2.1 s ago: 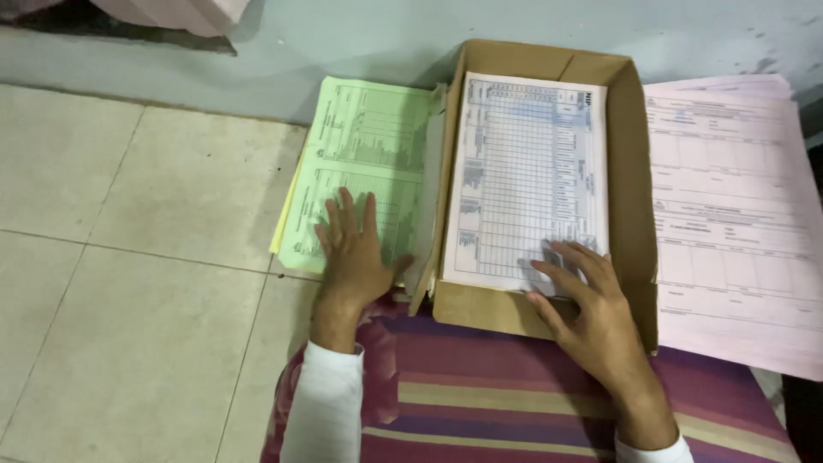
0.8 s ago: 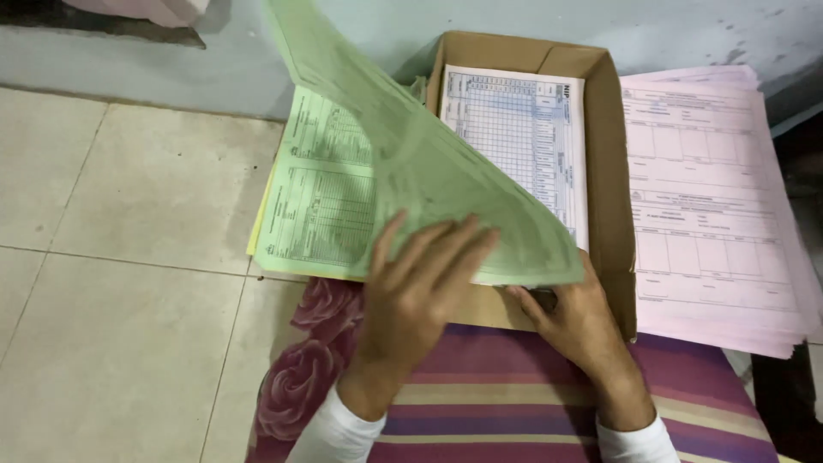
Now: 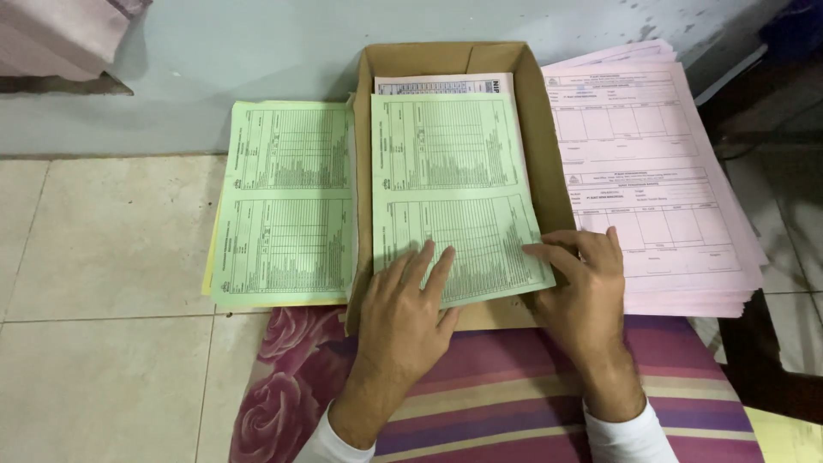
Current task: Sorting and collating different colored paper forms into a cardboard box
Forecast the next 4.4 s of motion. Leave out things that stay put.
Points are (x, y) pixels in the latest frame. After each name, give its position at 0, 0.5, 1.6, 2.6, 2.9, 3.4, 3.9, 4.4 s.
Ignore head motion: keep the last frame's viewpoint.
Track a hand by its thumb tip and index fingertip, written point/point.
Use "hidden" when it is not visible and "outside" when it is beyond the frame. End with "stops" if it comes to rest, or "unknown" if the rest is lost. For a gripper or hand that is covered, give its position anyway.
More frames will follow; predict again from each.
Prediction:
green paper form: (453, 195) (448, 183) (455, 178) stops
pink paper form with two tables: (637, 174) (637, 174) (637, 174) (637, 174) (637, 174) (647, 165) (656, 146) (477, 166)
left hand: (457, 306)/(451, 249) (446, 305)/(423, 246) (435, 291)/(421, 246) (433, 289)/(414, 240) (434, 287)/(415, 242) (434, 287)/(413, 240) (436, 283)/(412, 236) (430, 273)/(435, 237)
right hand: (537, 268)/(526, 256) (550, 266)/(536, 251) (508, 291)/(523, 260) (586, 275)/(621, 208) (590, 273)/(617, 211) (600, 266)/(615, 212) (756, 232)/(741, 202) (491, 266)/(472, 252)

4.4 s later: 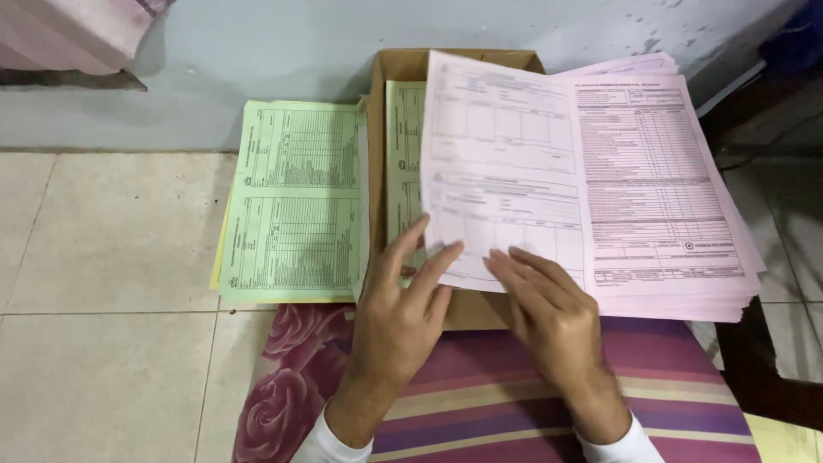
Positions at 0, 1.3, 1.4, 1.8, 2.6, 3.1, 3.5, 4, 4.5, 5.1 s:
green paper form: (300, 194) (300, 194) (300, 194) (300, 194) (304, 199) (300, 181) (467, 218) (459, 201) (453, 189) (455, 188)
pink paper form with two tables: (504, 174) (459, 186) (455, 185) (440, 183) (440, 183) (440, 183) (440, 183) (440, 183) hidden hidden
left hand: (444, 281)/(453, 244) (422, 301)/(406, 259) (431, 288)/(426, 252) (359, 271)/(308, 210) (253, 278)/(283, 238) (365, 263)/(353, 248) (436, 304)/(460, 269) (447, 324)/(426, 266) (445, 307)/(417, 255) (429, 304)/(412, 262)
right hand: (508, 275)/(490, 261) (491, 297)/(502, 252) (492, 298)/(503, 252) (497, 291)/(506, 249) (510, 282)/(514, 252) (513, 279)/(536, 235) (526, 285)/(525, 279) (538, 306)/(521, 274) (505, 306)/(510, 275) (574, 294)/(600, 229)

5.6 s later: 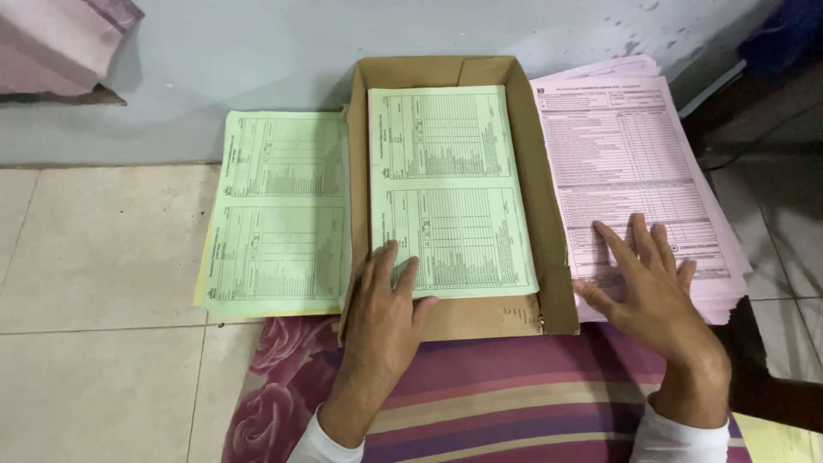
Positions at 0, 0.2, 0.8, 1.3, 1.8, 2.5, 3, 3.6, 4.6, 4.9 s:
pink checklist form: (630, 180) (625, 179) (622, 158) (469, 194) (455, 212) (454, 191) (453, 188) (451, 187) (462, 186) (462, 186)
left hand: (436, 297)/(412, 257) (433, 294)/(408, 256) (436, 296)/(400, 256) (442, 297)/(389, 220) (467, 336)/(421, 241) (436, 302)/(412, 257) (431, 300)/(416, 258) (424, 301)/(417, 261) (372, 278)/(310, 225) (315, 300)/(316, 230)
right hand: (577, 285)/(597, 221) (584, 274)/(597, 222) (689, 244)/(676, 217) (479, 303)/(458, 268) (470, 335)/(480, 250) (474, 314)/(490, 248) (476, 304)/(494, 244) (479, 302)/(490, 242) (488, 301)/(496, 248) (492, 300)/(497, 251)

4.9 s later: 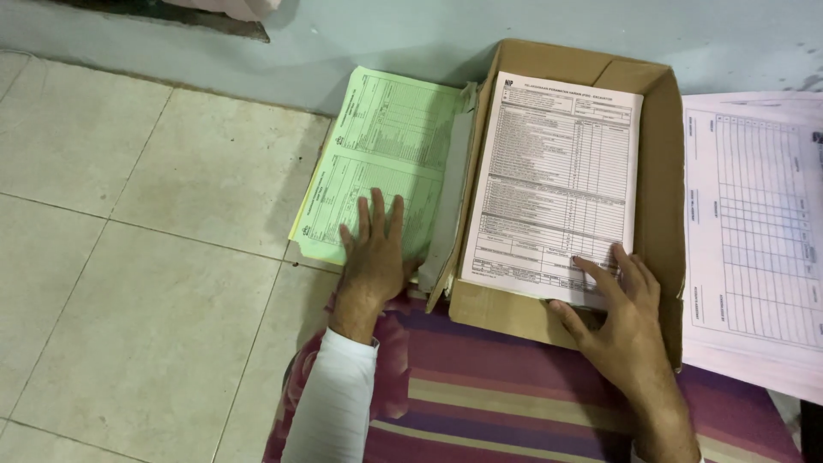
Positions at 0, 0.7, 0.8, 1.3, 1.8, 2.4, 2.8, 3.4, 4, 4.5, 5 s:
green paper form: (383, 167) (414, 173) (472, 157) (553, 199) (552, 199) (550, 192) stops
pink form with blue grid: (765, 229) (765, 229) (765, 229) (765, 229) (765, 229) (765, 229) (765, 229) (775, 235) (799, 212) (599, 213) (550, 205)
left hand: (378, 263)/(395, 197) (400, 212)/(401, 207) (493, 271)/(497, 258) (539, 312)/(568, 288) (472, 295)/(495, 254) (511, 307)/(495, 248) (506, 295)/(494, 250) (505, 296)/(496, 253) (510, 299)/(497, 239) (498, 284)/(518, 271) (486, 310)/(481, 245)
right hand: (556, 311)/(576, 262) (552, 314)/(575, 265) (547, 311)/(575, 261) (601, 294)/(611, 290) (617, 316)/(613, 287) (596, 310)/(609, 293) (672, 323)/(719, 268) (664, 338)/(719, 270) outside (570, 320)/(558, 286) (534, 321)/(549, 282)

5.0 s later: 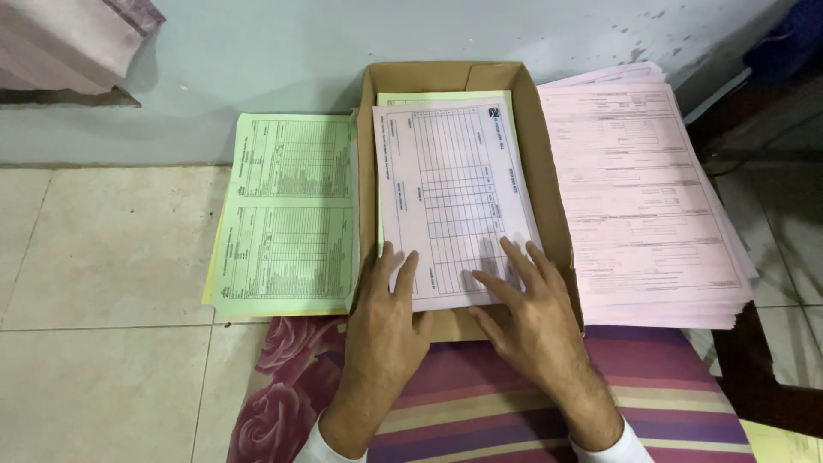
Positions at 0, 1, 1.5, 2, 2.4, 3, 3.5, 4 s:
green paper form: (291, 203) (291, 203) (291, 203) (291, 203) (291, 203) (265, 216) (403, 167) (445, 210)
left hand: (430, 313)/(408, 253) (435, 303)/(410, 257) (447, 293)/(420, 254) (370, 271)/(305, 222) (366, 270)/(315, 223) (223, 280)/(228, 232) (430, 292)/(443, 269) (472, 319)/(466, 267)
right hand: (473, 312)/(477, 272) (489, 297)/(501, 253) (493, 297)/(489, 264) (496, 299)/(496, 262) (499, 297)/(500, 258) (499, 300)/(503, 259) (476, 318)/(485, 253) (508, 285)/(519, 242)

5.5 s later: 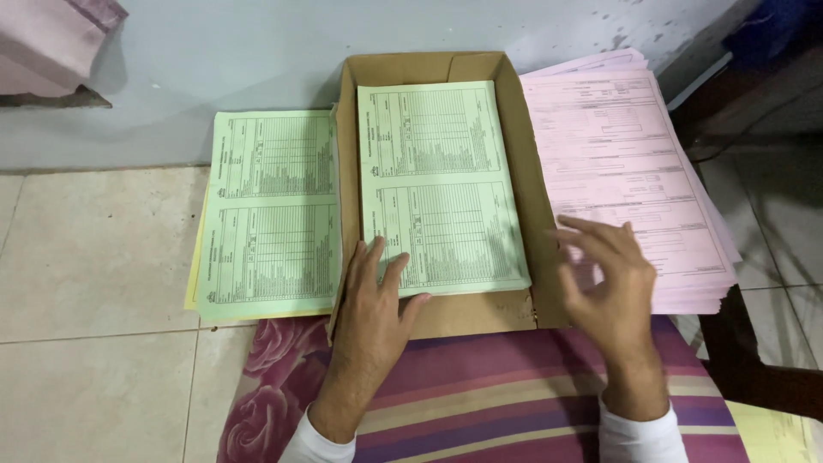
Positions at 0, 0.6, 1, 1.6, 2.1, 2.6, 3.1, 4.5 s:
pink form with text sections: (615, 176) (615, 176) (615, 176) (625, 169) (493, 191) (443, 208) (440, 196) (446, 182)
left hand: (428, 296)/(404, 255) (424, 299)/(403, 259) (423, 299)/(402, 261) (425, 299)/(403, 260) (410, 272)/(382, 221) (460, 306)/(412, 240) (444, 307)/(413, 257) (359, 276)/(302, 230)
right hand: (562, 260)/(552, 238) (561, 268)/(584, 215) (566, 264)/(582, 217) (665, 239)/(670, 223) (476, 293)/(463, 273) (458, 328)/(463, 260) (461, 317)/(471, 259) (483, 293)/(483, 252)

